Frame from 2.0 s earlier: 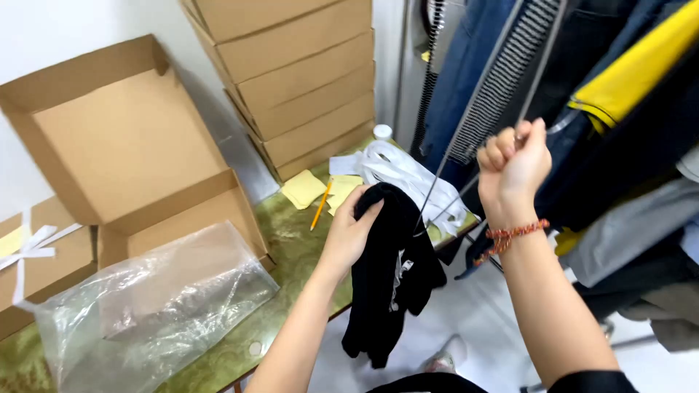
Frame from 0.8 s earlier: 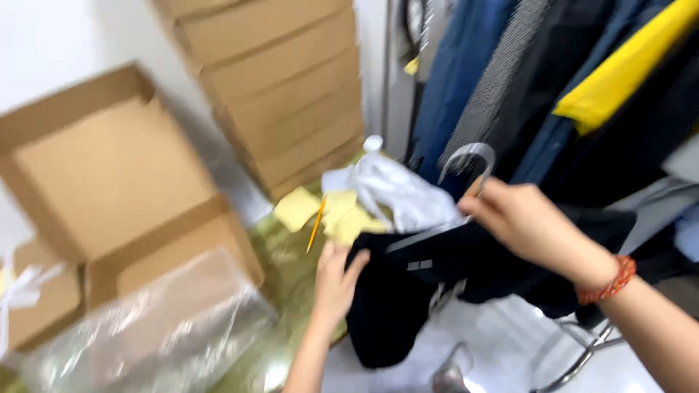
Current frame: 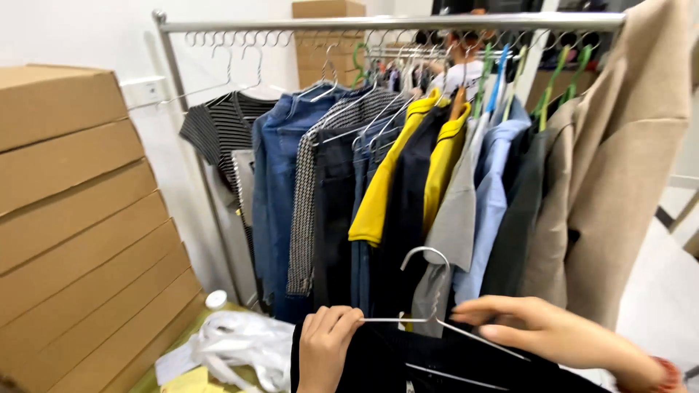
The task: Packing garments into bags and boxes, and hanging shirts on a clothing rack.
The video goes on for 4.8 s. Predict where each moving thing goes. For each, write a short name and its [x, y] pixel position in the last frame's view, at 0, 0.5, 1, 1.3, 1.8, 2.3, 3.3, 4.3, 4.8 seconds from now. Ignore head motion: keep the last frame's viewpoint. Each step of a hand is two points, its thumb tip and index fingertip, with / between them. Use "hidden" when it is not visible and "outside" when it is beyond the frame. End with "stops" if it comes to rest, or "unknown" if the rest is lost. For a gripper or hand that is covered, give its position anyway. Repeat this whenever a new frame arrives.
black drawstring pants: [426, 366] [447, 307] [416, 250] [425, 251] [455, 269] [440, 269] [535, 329] [493, 255] [491, 223]
silver wire hanger: [435, 319] [427, 225] [426, 187] [461, 194] [497, 205] [484, 213] [610, 244] [529, 144] [538, 93]
left hand: [360, 317]/[360, 318] [380, 240]/[384, 241] [363, 172]/[356, 160] [390, 176]/[375, 154] [405, 170]/[397, 152] [426, 173]/[432, 164] [515, 202]/[533, 193] [497, 208]/[491, 213] [489, 197]/[484, 204]
right hand: [483, 331]/[454, 315] [535, 264]/[485, 276] [515, 254]/[479, 258] [542, 274]/[517, 275] [578, 290]/[558, 295] [543, 315]/[555, 318] outside [524, 188]/[523, 172] [533, 128]/[531, 118]

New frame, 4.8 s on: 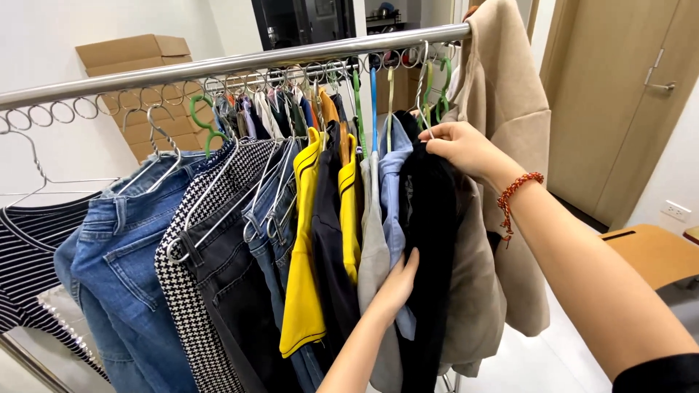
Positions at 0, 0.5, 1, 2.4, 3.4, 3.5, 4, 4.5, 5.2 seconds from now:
silver wire hanger: [423, 115] [420, 118] [416, 133] hidden hidden hidden hidden hidden hidden
left hand: [420, 241]/[411, 241] [425, 248]/[417, 234] [436, 285]/[421, 261] unknown
right hand: [429, 151]/[421, 139] [426, 154]/[421, 149] [434, 203]/[443, 168] outside outside outside outside outside unknown

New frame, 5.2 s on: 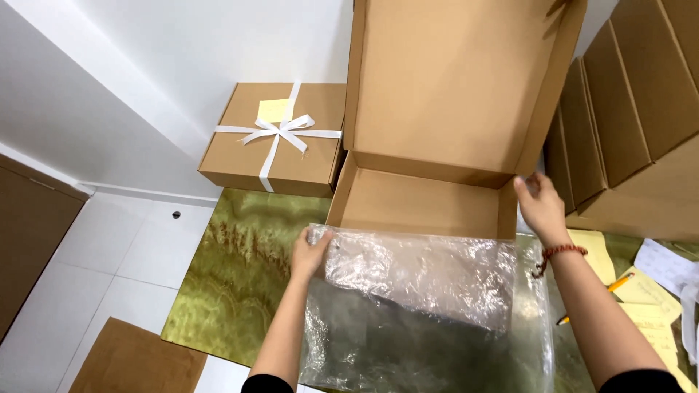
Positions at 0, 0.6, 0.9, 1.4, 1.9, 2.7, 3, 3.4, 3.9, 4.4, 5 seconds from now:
clear plastic bag: [426, 311] [428, 338] [398, 369] [347, 385] [332, 370] [440, 361] [587, 268] [587, 116] [474, 147] [456, 154] [467, 169]
plain cardboard mailer box: [437, 164] [429, 187] [382, 223] [318, 251] [309, 240] [309, 240] [309, 240] [309, 240] [309, 240] [309, 240] [325, 249]
left hand: [332, 231]/[312, 227] [317, 278]/[315, 276] [277, 325]/[274, 322] [212, 355]/[214, 354] [206, 345]/[209, 346] [296, 350]/[297, 326] [385, 200]/[411, 197] [458, 158]/[455, 106] [463, 237]/[455, 206] [439, 233]/[423, 212] [253, 349]/[250, 339]
right hand: [516, 178]/[535, 174] [537, 179]/[539, 198] [492, 201]/[494, 217] [409, 229]/[412, 213] [461, 392]/[461, 392] [596, 353]/[587, 340] outside [675, 220]/outside [529, 186]/[561, 147] [494, 213]/[504, 194] [373, 157]/[374, 165]

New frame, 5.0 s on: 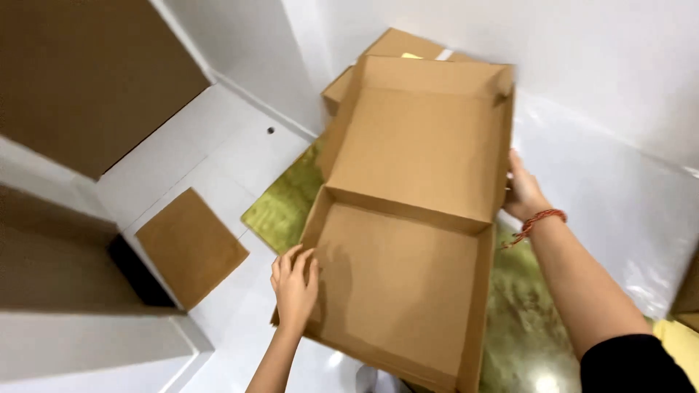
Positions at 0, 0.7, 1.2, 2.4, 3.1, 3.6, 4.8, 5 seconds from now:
plain cardboard mailer box: [410, 213] [408, 224] [412, 236] [463, 236] [467, 199] stops
left hand: [315, 262]/[315, 252] [262, 307]/[286, 303] [247, 294]/[285, 288] [322, 259]/[298, 218] [323, 197]/[311, 166] [308, 192]/[312, 169] [302, 179]/[316, 153] [320, 186]/[324, 175]
right hand: [507, 147]/[497, 157] [520, 201]/[512, 192] [543, 233]/[564, 211] [661, 184]/[654, 205] [658, 138]/[633, 152] [665, 146]/[631, 159] [624, 185]/[599, 193] [591, 205]/[617, 170]

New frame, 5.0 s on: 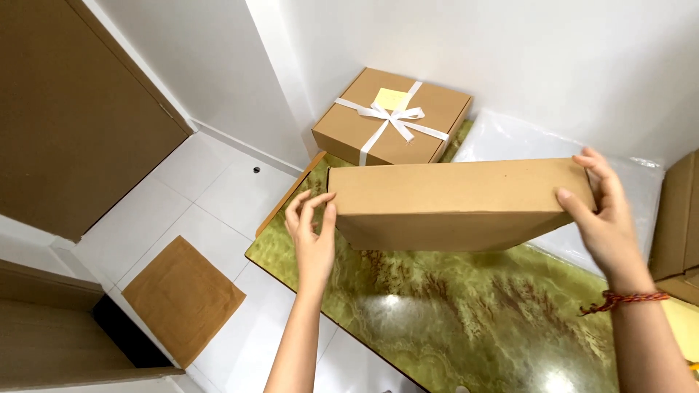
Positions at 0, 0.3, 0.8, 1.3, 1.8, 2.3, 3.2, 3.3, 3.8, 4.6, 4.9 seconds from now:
plain cardboard mailer box: [459, 202] [454, 215] [486, 248] hidden hidden hidden hidden hidden hidden hidden hidden
cardboard box with white ribbon: [393, 118] [393, 118] [393, 118] [393, 118] [393, 118] [393, 118] [393, 118] [393, 118] [393, 118] [363, 97] [361, 93]
left hand: [333, 206]/[334, 198] [324, 218]/[315, 196] [364, 247]/[339, 208] outside unknown
right hand: [561, 194]/[575, 163] [568, 222]/[595, 186] [650, 303]/outside unknown

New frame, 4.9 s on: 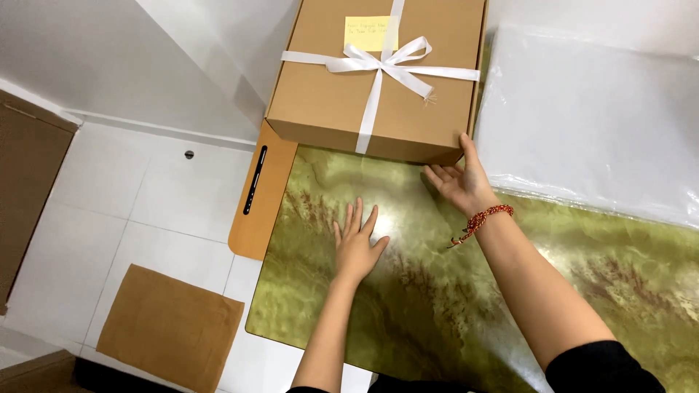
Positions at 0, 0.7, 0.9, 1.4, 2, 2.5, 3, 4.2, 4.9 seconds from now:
cardboard box with white ribbon: [378, 71] [395, 216] [429, 265] [435, 284] [450, 277] stops
yellow sticky note: [370, 33] [370, 33] [370, 33] [394, 213] [384, 223] [392, 234] [363, 245] outside outside
left hand: [389, 237]/[376, 206] [328, 268]/[326, 249] [344, 276]/[343, 258] [379, 274]/[366, 254] [370, 256]/[372, 242] [379, 254]/[380, 239] [341, 269]/[340, 251] outside [676, 333]/[678, 322]
right hand: [462, 127]/[454, 160] [507, 265]/[501, 243] [553, 292]/[544, 294] [548, 291]/[541, 267] [435, 275]/[425, 254] [434, 272]/[430, 248] [423, 267]/[422, 244] outside outside

